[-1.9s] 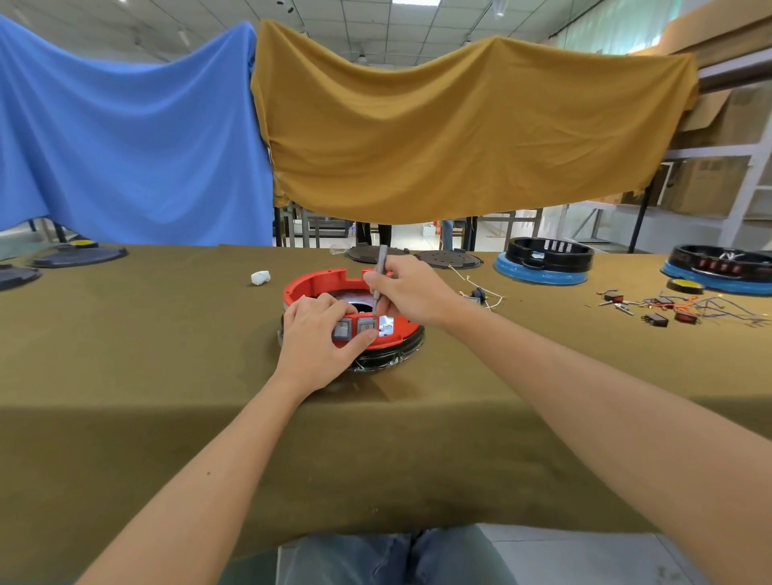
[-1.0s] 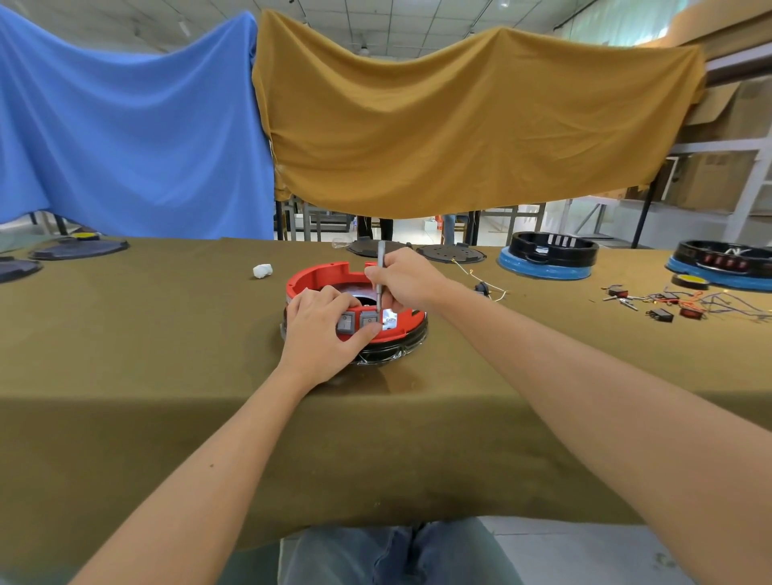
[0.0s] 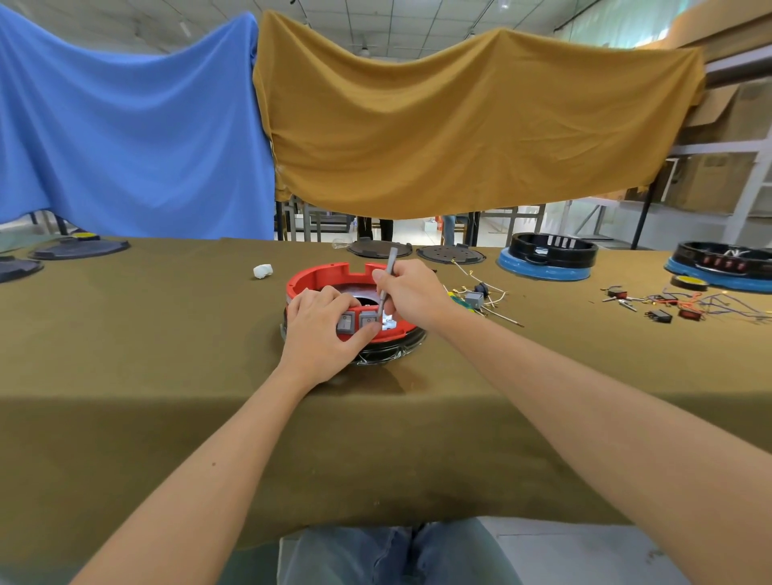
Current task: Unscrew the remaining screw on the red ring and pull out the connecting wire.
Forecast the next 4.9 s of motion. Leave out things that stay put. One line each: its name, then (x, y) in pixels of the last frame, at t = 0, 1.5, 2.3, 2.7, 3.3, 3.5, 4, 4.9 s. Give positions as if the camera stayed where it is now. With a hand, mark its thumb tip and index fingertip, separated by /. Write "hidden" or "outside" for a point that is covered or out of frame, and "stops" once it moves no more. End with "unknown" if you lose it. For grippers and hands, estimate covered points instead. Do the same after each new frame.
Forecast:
red ring housing on black base: (356, 314) (355, 314) (355, 314) (355, 314) (355, 312) (356, 312) (334, 314) (314, 322)
metal tweezers: (386, 282) (386, 269) (384, 281) (381, 283) (384, 283) (390, 279) (423, 319) (393, 342)
small gray switch block: (368, 320) (368, 320) (368, 320) (368, 320) (368, 320) (368, 320) (385, 317) (385, 312)
small gray switch block: (345, 322) (345, 322) (345, 322) (345, 322) (345, 322) (345, 322) (354, 322) (370, 323)
left hand: (376, 320)/(358, 311) (377, 319)/(358, 310) (374, 326)/(355, 318) (374, 327)/(355, 318) (374, 328)/(354, 319) (359, 316)/(358, 317) (373, 302)/(365, 306) (378, 299)/(360, 319)
right hand: (377, 268)/(378, 290) (374, 259)/(381, 282) (374, 267)/(378, 287) (367, 268)/(375, 287) (373, 264)/(378, 290) (380, 269)/(383, 290) (415, 325)/(416, 318) (394, 334)/(387, 337)

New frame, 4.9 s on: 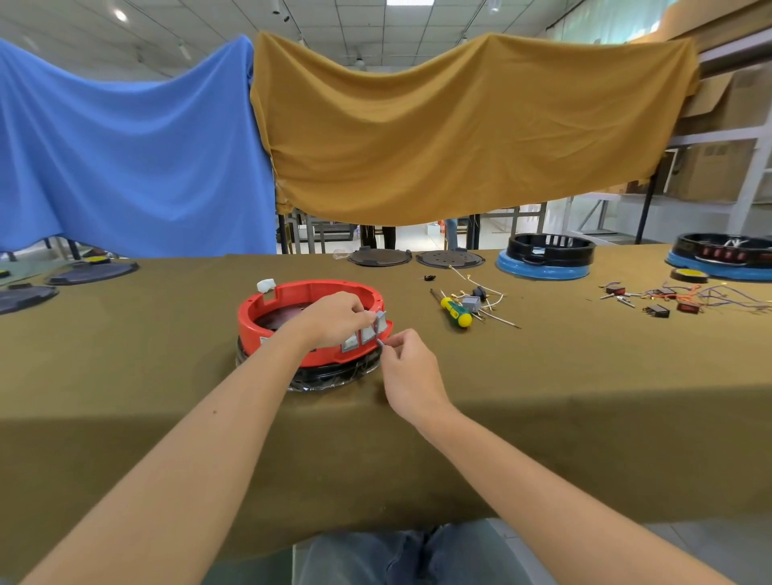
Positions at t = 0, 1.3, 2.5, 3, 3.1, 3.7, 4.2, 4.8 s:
metal tweezers: (390, 350) (366, 348) (380, 348) (375, 348) (372, 350) (378, 327) (380, 339) (384, 340)
right hand: (390, 343)/(383, 345) (367, 349)/(375, 348) (381, 346)/(379, 347) (381, 351)/(372, 350) (378, 351)/(366, 349) (373, 360)/(383, 331) (379, 346)/(382, 339) (382, 342)/(386, 339)

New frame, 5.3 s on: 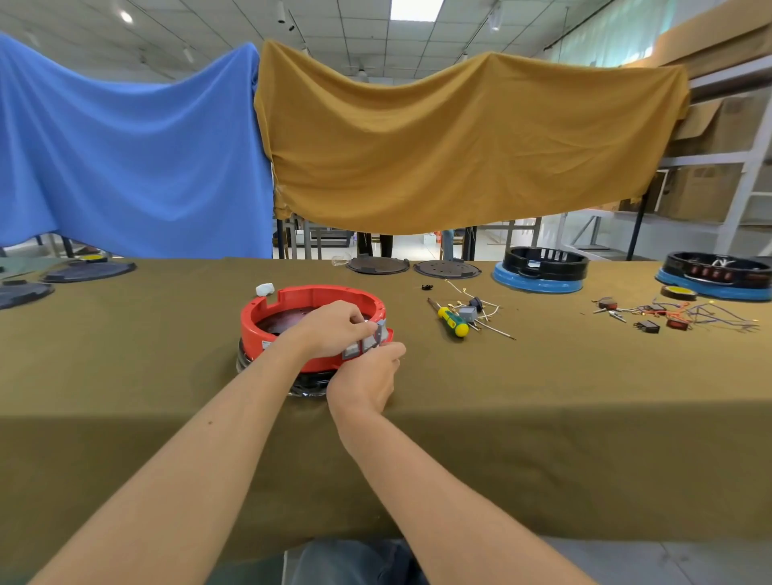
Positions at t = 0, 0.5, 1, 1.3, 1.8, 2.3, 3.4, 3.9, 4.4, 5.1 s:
red ring housing on black base: (315, 339) (315, 339) (316, 339) (316, 341) (315, 339) (316, 340) (318, 335) (319, 334) (325, 331) (339, 333)
metal tweezers: (374, 356) (382, 349) (373, 355) (377, 355) (413, 313) (407, 311) (514, 313) (500, 319) (466, 320) (374, 295)
small gray switch block: (381, 330) (380, 330) (382, 331) (382, 332) (381, 328) (384, 328) (472, 310) (474, 332) stops
small gray switch block: (368, 341) (368, 341) (368, 341) (368, 341) (368, 341) (368, 341) (368, 341) (364, 335) (351, 336) (348, 341)
left hand: (375, 321)/(360, 340) (374, 320)/(355, 339) (375, 321)/(359, 339) (376, 321)/(357, 340) (377, 321)/(358, 340) (378, 321)/(362, 339) (368, 329)/(367, 324) (362, 337)/(346, 339) (351, 335)/(340, 322) (352, 339)/(343, 328)
right hand: (366, 350)/(377, 344) (381, 347)/(388, 344) (381, 352)/(374, 348) (383, 353)/(378, 352) (378, 329)/(396, 327) (380, 334)/(395, 328) (472, 314)/(493, 319) (490, 321)/(480, 325) (446, 321)/(446, 325) (365, 284)/(366, 300)

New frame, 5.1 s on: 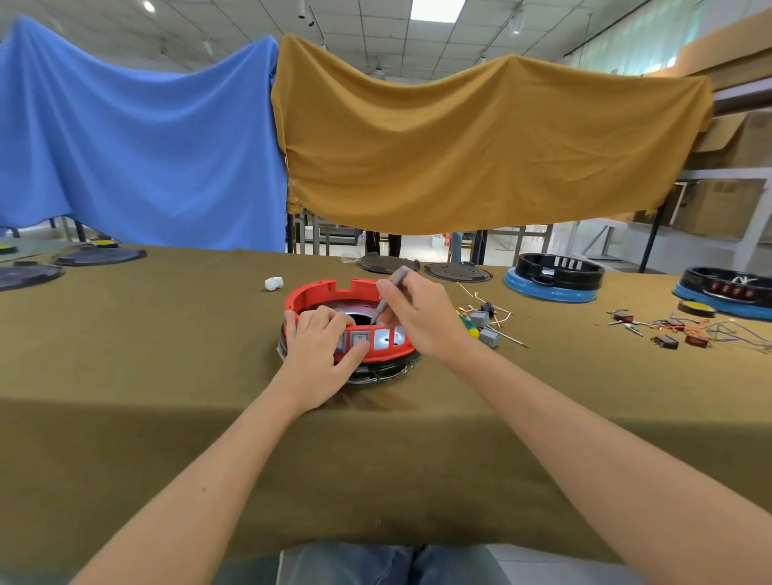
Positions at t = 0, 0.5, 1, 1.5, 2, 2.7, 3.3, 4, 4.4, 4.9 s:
metal tweezers: (388, 294) (376, 292) (376, 294) (375, 291) (374, 296) (376, 300) (374, 302) (378, 289) (351, 298) (345, 297)
right hand: (380, 282)/(379, 299) (365, 281)/(371, 298) (368, 283)/(375, 304) (365, 280)/(372, 300) (365, 283)/(371, 303) (364, 285)/(369, 310) (366, 281)/(372, 302) (369, 270)/(374, 297) (339, 286)/(351, 306) (339, 281)/(352, 305)

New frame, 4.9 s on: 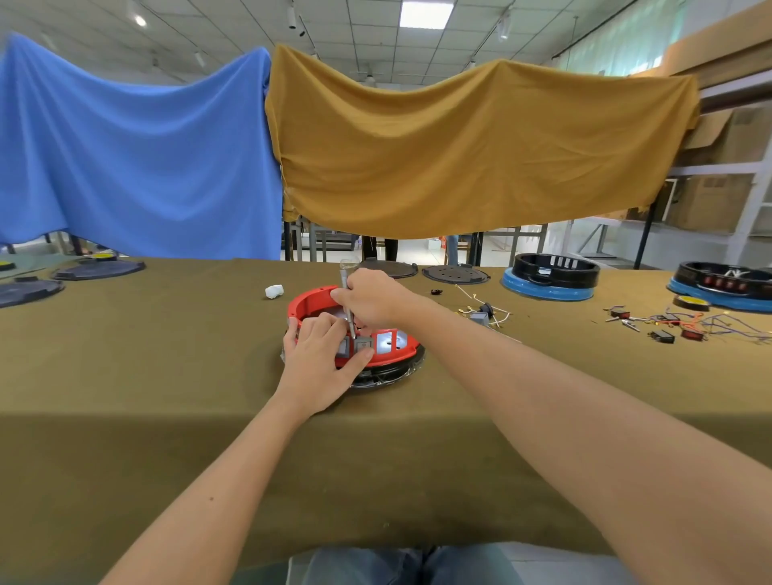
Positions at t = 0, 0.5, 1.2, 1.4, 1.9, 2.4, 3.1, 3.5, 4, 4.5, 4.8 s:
metal tweezers: (347, 303) (350, 306) (377, 296) (377, 296) (372, 308) (369, 307) (371, 310) (379, 305) (377, 295) (357, 311) (355, 308)
right hand: (341, 287)/(355, 311) (338, 292)/(355, 318) (368, 279)/(377, 304) (367, 282)/(376, 306) (361, 285)/(373, 309) (356, 285)/(370, 311) (356, 286)/(372, 312) (370, 284)/(371, 314) (368, 276)/(371, 307) (348, 287)/(361, 315) (348, 287)/(359, 317)

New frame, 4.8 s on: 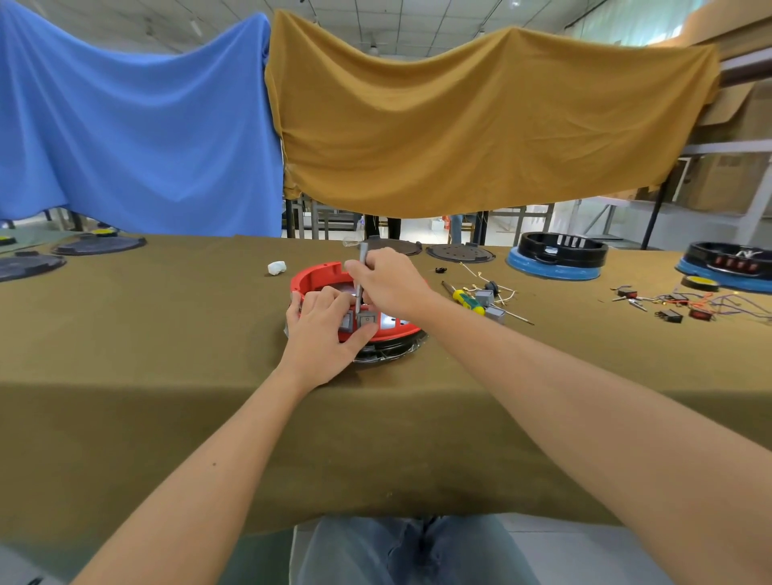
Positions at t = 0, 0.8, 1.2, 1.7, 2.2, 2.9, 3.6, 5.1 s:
red ring housing on black base: (357, 312) (362, 313) (359, 313) (338, 314) (336, 314) (317, 323) stops
metal tweezers: (359, 282) (430, 317) (435, 297) (431, 292) (414, 292) (418, 329) (387, 338) (388, 322)
small gray switch block: (365, 320) (395, 322) (394, 322) (389, 316) stops
left hand: (370, 318)/(358, 314) (386, 307)/(380, 320) (382, 301)/(381, 315) (383, 296)/(374, 315) (385, 294)/(379, 310) (383, 296)/(373, 320) stops
right hand: (353, 261)/(364, 291) (430, 321)/(419, 315) (412, 298)/(421, 316) (395, 297)/(411, 306) (388, 310)/(404, 311) (419, 321)/(411, 331) (397, 341)/(383, 342) (388, 324)/(395, 325)

